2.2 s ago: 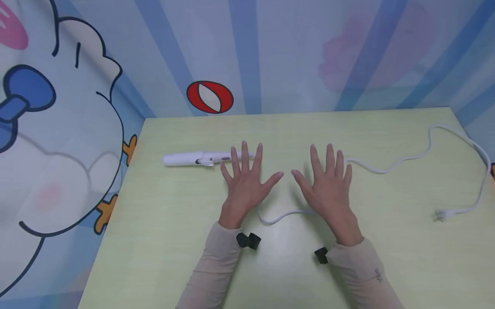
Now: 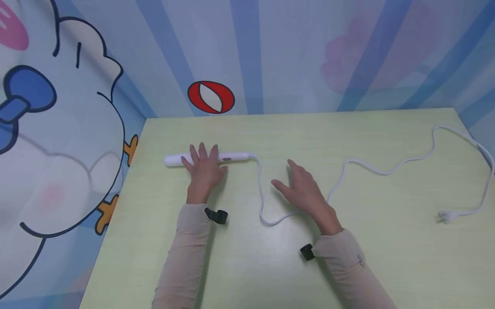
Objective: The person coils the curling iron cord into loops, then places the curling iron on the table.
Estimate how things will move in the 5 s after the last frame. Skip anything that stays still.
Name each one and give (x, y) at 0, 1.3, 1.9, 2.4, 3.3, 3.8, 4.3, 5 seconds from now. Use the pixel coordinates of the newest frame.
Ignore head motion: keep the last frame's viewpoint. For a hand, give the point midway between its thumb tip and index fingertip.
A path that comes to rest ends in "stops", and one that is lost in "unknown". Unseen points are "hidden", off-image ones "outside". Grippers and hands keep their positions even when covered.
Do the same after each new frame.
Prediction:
white curling iron with cord: (207, 159) (207, 159) (208, 158) (207, 158) (213, 155) (224, 159) (235, 155) (244, 163)
left hand: (223, 156) (213, 157) (213, 157) (215, 156) (222, 155) (231, 161) (246, 154) (255, 162)
right hand: (279, 169) (259, 188) (260, 188) (259, 185) (257, 181) (254, 177) (259, 165) (265, 161)

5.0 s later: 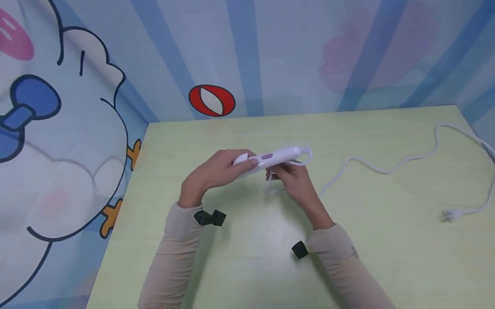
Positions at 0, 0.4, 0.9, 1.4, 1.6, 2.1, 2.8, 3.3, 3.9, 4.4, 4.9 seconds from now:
white curling iron with cord: (244, 165) (244, 176) (242, 181) (238, 178) (235, 173) (230, 162) (235, 170) (240, 182) (241, 179) (237, 164) (235, 161)
left hand: (255, 163) (255, 175) (253, 183) (250, 179) (249, 171) (241, 161) (245, 168) (250, 184) (255, 179) (250, 161) (247, 157)
right hand: (266, 162) (270, 167) (282, 160) (277, 163) (275, 164) (275, 162) (276, 171) (285, 173) (280, 167) (275, 153) (272, 157)

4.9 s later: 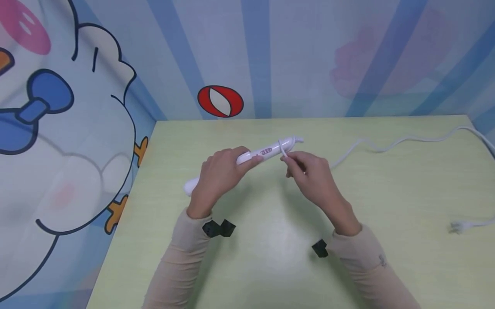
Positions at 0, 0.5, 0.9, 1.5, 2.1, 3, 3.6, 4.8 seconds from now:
white curling iron with cord: (243, 162) (243, 161) (246, 170) (247, 182) (246, 183) (244, 166) (243, 163) (248, 178)
left hand: (255, 159) (255, 159) (257, 164) (258, 184) (260, 187) (257, 164) (253, 162) (257, 179)
right hand: (280, 160) (281, 162) (283, 168) (288, 169) (288, 165) (282, 158) (279, 163) (289, 169)

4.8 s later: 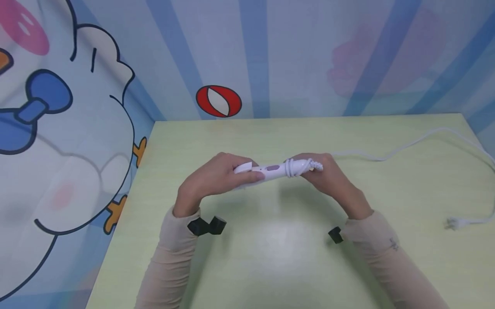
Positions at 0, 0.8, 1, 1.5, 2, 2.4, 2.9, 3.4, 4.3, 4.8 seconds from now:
white curling iron with cord: (247, 176) (246, 187) (246, 183) (247, 173) (245, 164) (245, 163) (249, 168) (251, 178) (256, 189) (256, 185)
left hand: (256, 177) (257, 191) (260, 185) (260, 171) (256, 160) (256, 160) (260, 166) (261, 178) (268, 194) (267, 190)
right hand: (287, 168) (285, 166) (283, 164) (282, 161) (279, 163) (279, 166) (283, 170) (289, 178) (292, 181) (290, 176)

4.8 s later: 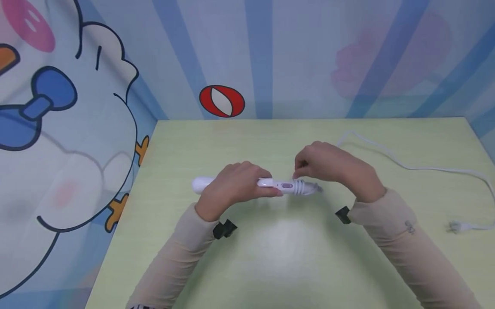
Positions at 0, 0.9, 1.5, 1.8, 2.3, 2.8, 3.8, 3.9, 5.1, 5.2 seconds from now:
white curling iron with cord: (258, 186) (257, 171) (255, 164) (256, 162) (259, 168) (262, 182) (260, 175) (259, 170) (264, 169) (265, 171)
left hand: (270, 191) (267, 174) (265, 164) (265, 162) (268, 165) (270, 184) (272, 175) (270, 169) stops
right hand: (293, 177) (287, 166) (286, 166) (287, 166) (286, 170) (293, 168) (290, 162) (289, 162) (289, 170) (289, 169)

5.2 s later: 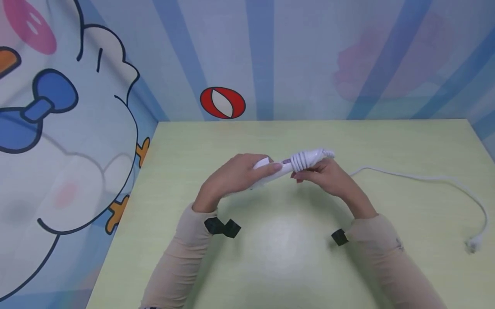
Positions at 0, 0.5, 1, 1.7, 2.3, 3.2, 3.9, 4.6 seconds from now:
white curling iron with cord: (265, 173) (267, 189) (266, 189) (259, 175) (260, 166) (265, 174) (272, 194) (266, 184)
left hand: (274, 170) (275, 193) (278, 189) (271, 174) (269, 165) (274, 171) (281, 199) (276, 185)

